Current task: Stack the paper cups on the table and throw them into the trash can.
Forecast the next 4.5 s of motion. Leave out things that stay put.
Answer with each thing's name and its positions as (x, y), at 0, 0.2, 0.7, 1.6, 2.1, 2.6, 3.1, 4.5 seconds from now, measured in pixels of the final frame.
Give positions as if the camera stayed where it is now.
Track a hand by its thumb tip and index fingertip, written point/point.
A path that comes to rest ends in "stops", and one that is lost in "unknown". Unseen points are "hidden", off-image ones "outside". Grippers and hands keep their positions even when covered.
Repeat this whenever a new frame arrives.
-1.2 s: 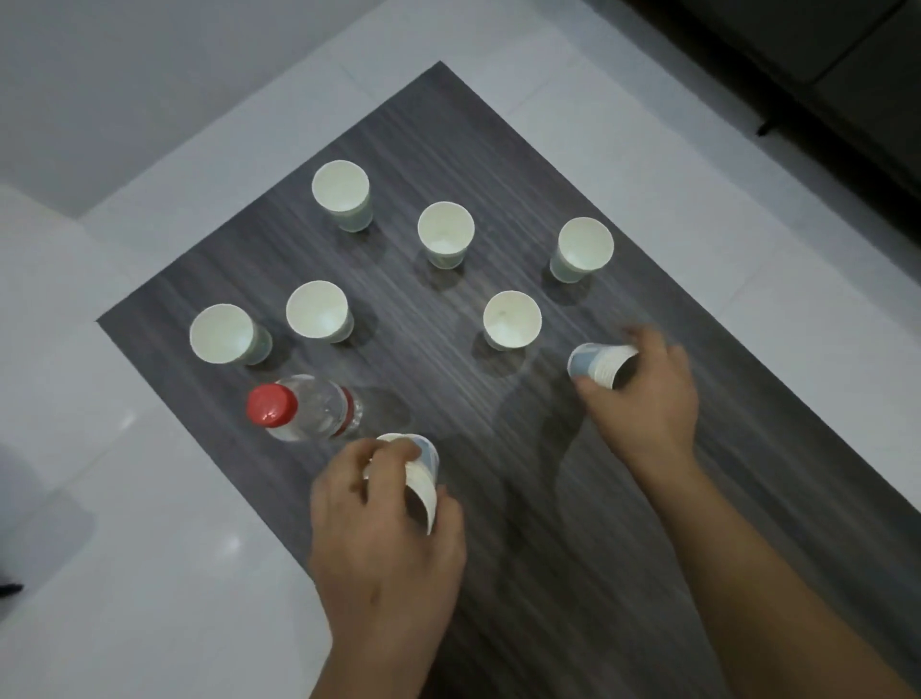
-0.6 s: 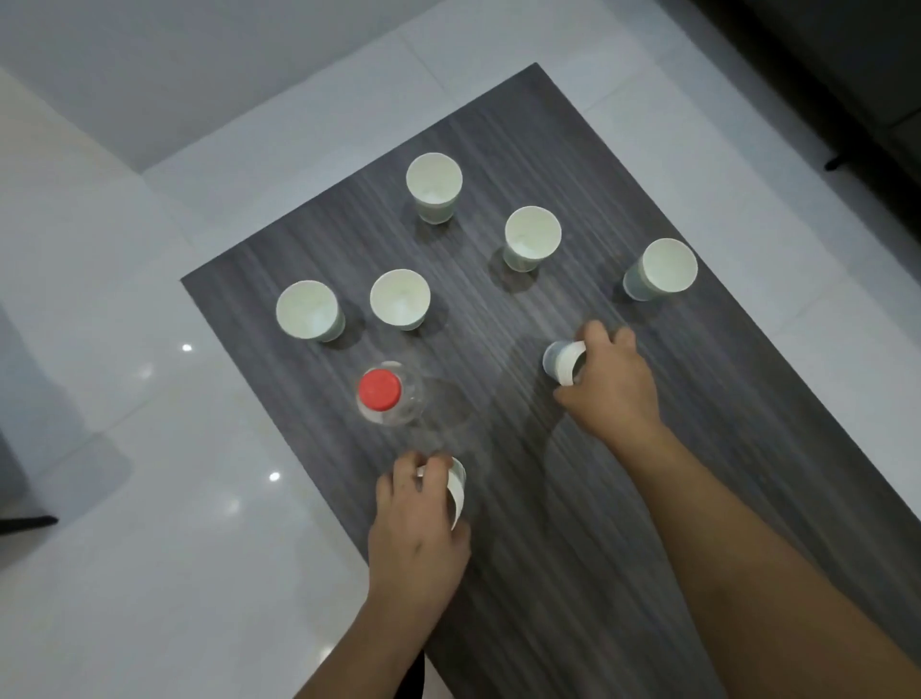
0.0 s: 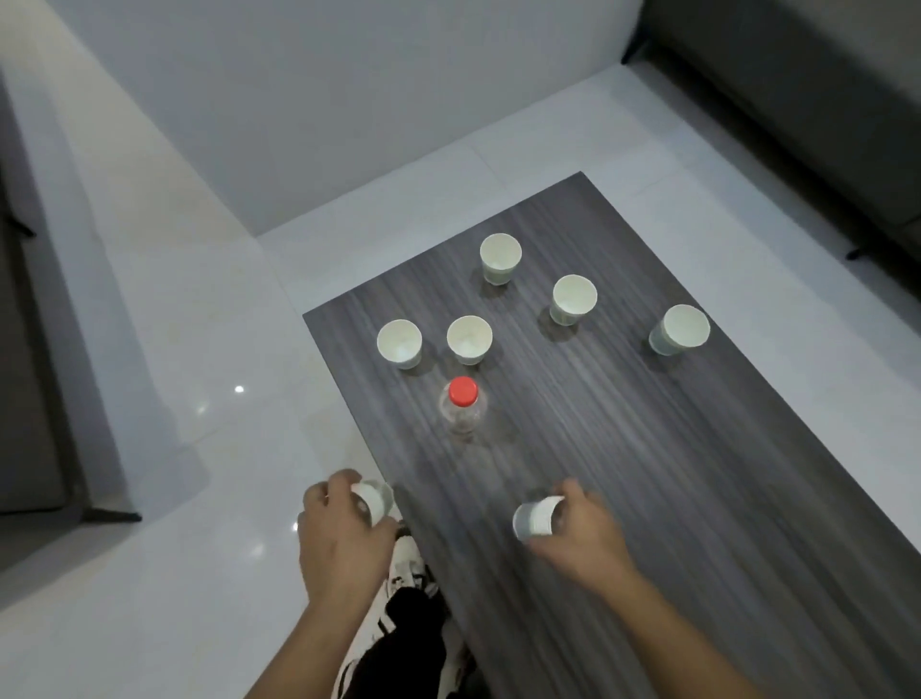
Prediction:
stack of white and blue paper cups: (540, 519) (528, 372) (463, 313) (632, 387) (669, 342) (692, 494) (702, 497) hidden
stack of white paper cups: (371, 502) (374, 376) (409, 335) (585, 295) (590, 348) (607, 440) hidden hidden
left hand: (388, 520)/(361, 479) (399, 387)/(365, 355) (419, 348)/(411, 308) (577, 314)/(588, 280) (572, 361)/(596, 330) (596, 469)/(612, 416) (647, 535)/(662, 472) unknown
right hand: (528, 539)/(552, 492) (505, 393)/(540, 355) (453, 324)/(475, 296) (612, 388)/(651, 379) (659, 364)/(686, 343) (677, 491)/(714, 486) (684, 507)/(717, 439) unknown

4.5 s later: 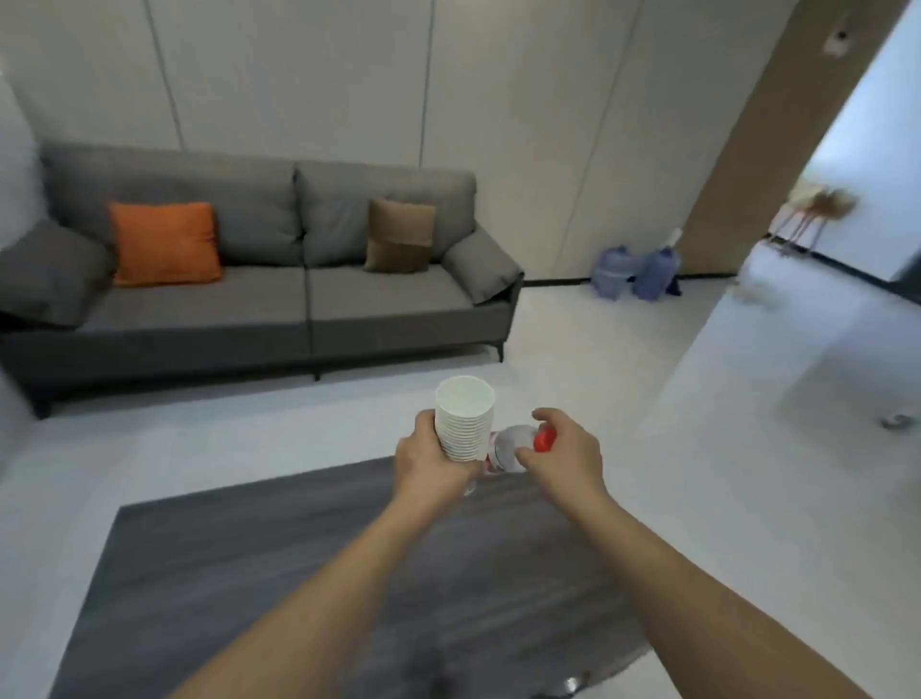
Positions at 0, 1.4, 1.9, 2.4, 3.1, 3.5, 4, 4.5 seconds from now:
stack of white and blue paper cups: (465, 428) outside outside outside outside outside outside outside
clear plastic bottle with red cap: (515, 448) outside outside outside outside outside outside outside
left hand: (487, 464)/(451, 423) outside outside outside outside outside outside outside
right hand: (517, 453)/(531, 415) outside outside outside outside outside outside outside

